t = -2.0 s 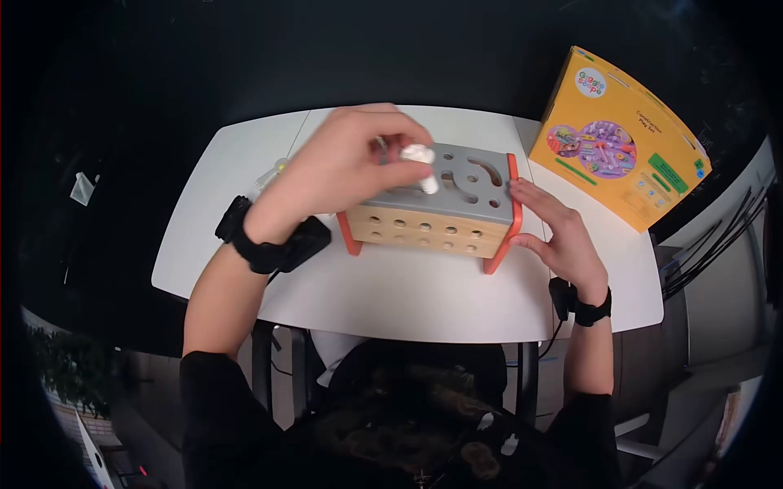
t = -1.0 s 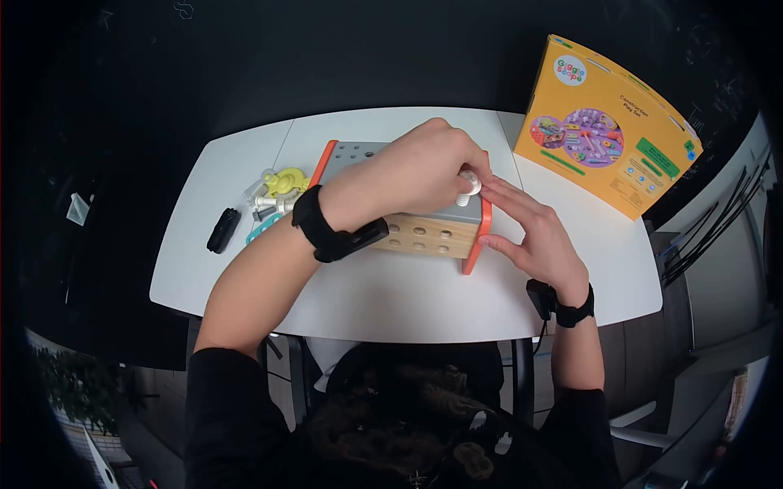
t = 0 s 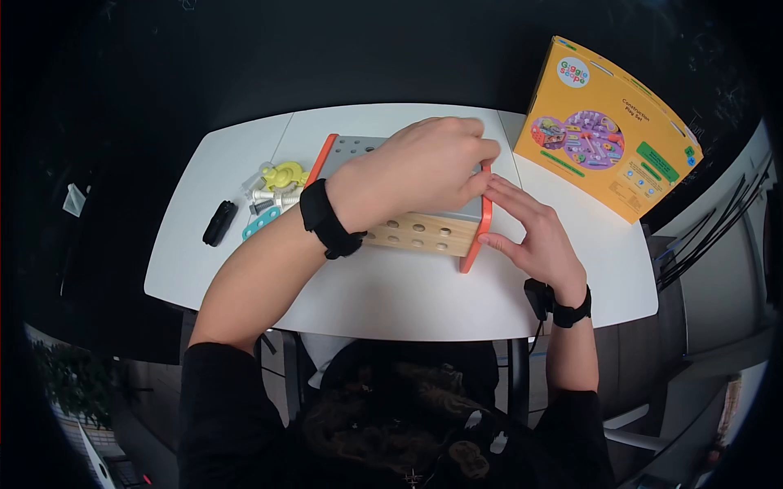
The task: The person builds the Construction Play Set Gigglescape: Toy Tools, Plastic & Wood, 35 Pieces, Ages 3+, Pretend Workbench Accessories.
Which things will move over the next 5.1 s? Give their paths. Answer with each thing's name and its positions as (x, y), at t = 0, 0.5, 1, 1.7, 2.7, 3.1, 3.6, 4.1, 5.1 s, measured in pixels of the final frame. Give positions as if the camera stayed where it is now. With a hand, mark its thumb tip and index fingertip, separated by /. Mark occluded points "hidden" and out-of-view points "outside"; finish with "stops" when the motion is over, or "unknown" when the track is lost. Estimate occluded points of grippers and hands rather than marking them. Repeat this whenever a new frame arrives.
left hand: (478, 167)/(477, 167) (464, 175)/(484, 183) (463, 179)/(479, 177) (460, 173)/(469, 181) (472, 174)/(478, 181) (459, 180)/(468, 183) (465, 183)/(457, 176) (474, 187)/(481, 186) (462, 191)/(457, 181)

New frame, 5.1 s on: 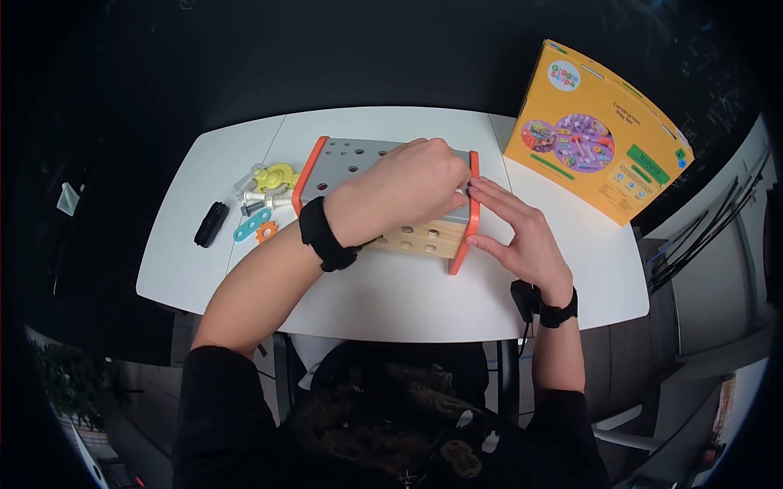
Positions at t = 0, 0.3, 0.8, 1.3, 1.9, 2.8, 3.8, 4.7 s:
wooden toy toolbox with orange ends: (393, 202) (393, 202) (393, 202) (393, 202) (393, 202) (393, 202) (393, 202) (426, 198)
white toy bolt: (460, 196) (455, 205) (456, 203) (455, 204) (455, 204) (454, 195) (454, 195) (498, 191)
gray toy bolt: (252, 208) (252, 208) (252, 208) (252, 208) (252, 208) (251, 208) (396, 224) (463, 231)
left hand: (449, 193)/(445, 183) (438, 202)/(450, 206) (443, 194)/(447, 191) (446, 197)/(446, 190) (437, 217)/(443, 199) (244, 212)/(249, 201) (398, 240)/(394, 224) (364, 263)/(378, 218)

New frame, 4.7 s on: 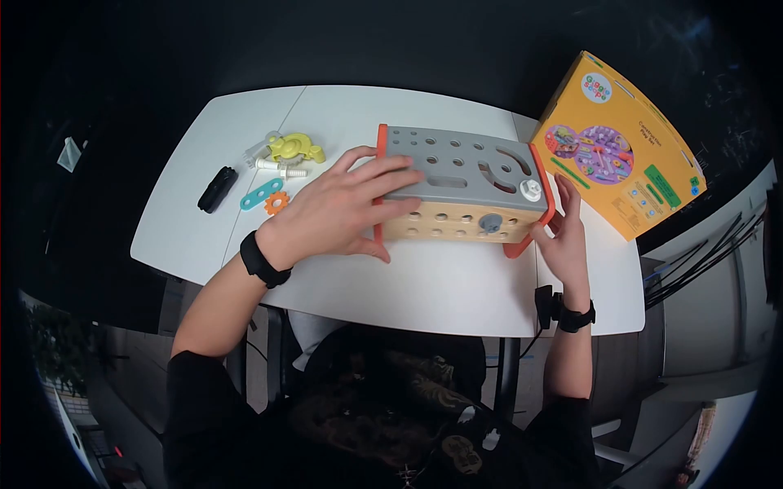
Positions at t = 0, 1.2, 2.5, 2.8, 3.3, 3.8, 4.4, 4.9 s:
wooden toy toolbox with orange ends: (462, 186) (461, 215) (442, 211) stops
white toy bolt: (530, 189) hidden (446, 172) stops
gray toy bolt: (491, 224) (469, 155) (431, 183) stops
gray toy nut: hidden hidden hidden hidden (376, 145) (415, 110) (484, 161) (481, 179)
left hand: (387, 245)/(411, 200) (377, 193)/(379, 173) (333, 182)/(330, 181) (329, 177)/(323, 176) (376, 150)/(376, 141) (409, 127)/(408, 111) (404, 162)/(398, 161) (425, 169)/(415, 171)
right hand: (536, 215)/(551, 179) (553, 169)/(541, 161) (473, 122)/(466, 99) (467, 125)/(459, 104) (442, 139)/(444, 108) (423, 116)/(418, 98) (494, 160)/(494, 152) (478, 181)/(472, 172)

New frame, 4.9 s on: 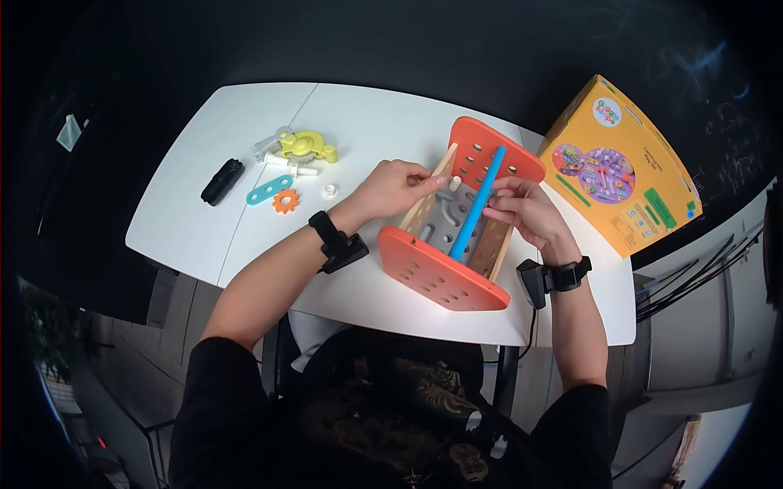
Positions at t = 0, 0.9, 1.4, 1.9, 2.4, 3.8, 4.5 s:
gray toy nut: (498, 193) (466, 195) (450, 196) stops
right hand: (494, 195)/(488, 185) (464, 194)/(463, 195) (450, 192)/(464, 193) (456, 197)/(458, 194) (457, 193)/(459, 193) (451, 190)/(461, 191) (451, 180)/(457, 194)

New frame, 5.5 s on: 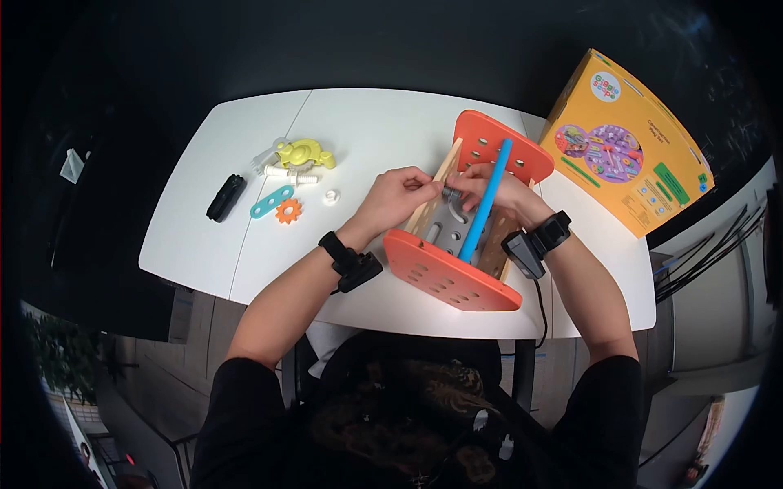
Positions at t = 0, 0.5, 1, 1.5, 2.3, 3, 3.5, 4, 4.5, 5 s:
right hand: (450, 178)/(460, 183) (452, 175)/(455, 193) (450, 180)/(460, 184) (452, 173)/(459, 187) (448, 175)/(455, 190) (450, 175)/(454, 198) (452, 185)/(456, 186) (453, 179)/(458, 186) (454, 177)/(454, 192) (453, 189)/(458, 185)

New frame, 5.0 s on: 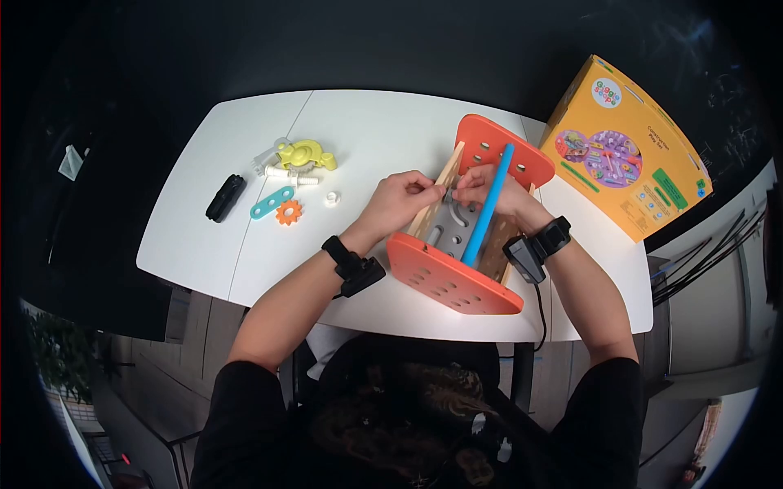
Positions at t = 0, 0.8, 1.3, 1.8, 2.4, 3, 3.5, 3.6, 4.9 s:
wooden toy toolbox with orange ends: (465, 221) (465, 221) (465, 221) (465, 221) (465, 221) (465, 221) (467, 222) (465, 222) (468, 189)
white toy bolt: hidden hidden hidden hidden hidden hidden (472, 183) (470, 184) (503, 156)
gray toy bolt: (448, 194) (448, 193) (450, 197) (448, 196) (452, 197) (449, 196) (461, 196) (459, 197) (481, 152)
gray toy nut: (449, 196) (449, 195) (447, 195) (447, 196) (448, 196) (447, 196) (455, 194) (453, 196) (480, 146)
left hand: (440, 187)/(436, 191) (441, 186)/(436, 191) (441, 187)/(436, 191) (441, 187)/(436, 190) (440, 186)/(435, 191) (441, 186)/(436, 191) (412, 254)/(422, 233) (403, 257)/(409, 237) (363, 143)/(385, 162)
right hand: (455, 192)/(459, 188) (448, 194)/(457, 191) (455, 182)/(454, 197) (449, 190)/(454, 198) (450, 179)/(453, 201) (449, 189)/(452, 197) (521, 193)/(512, 182) (541, 169)/(540, 153) (575, 137)/(542, 160)

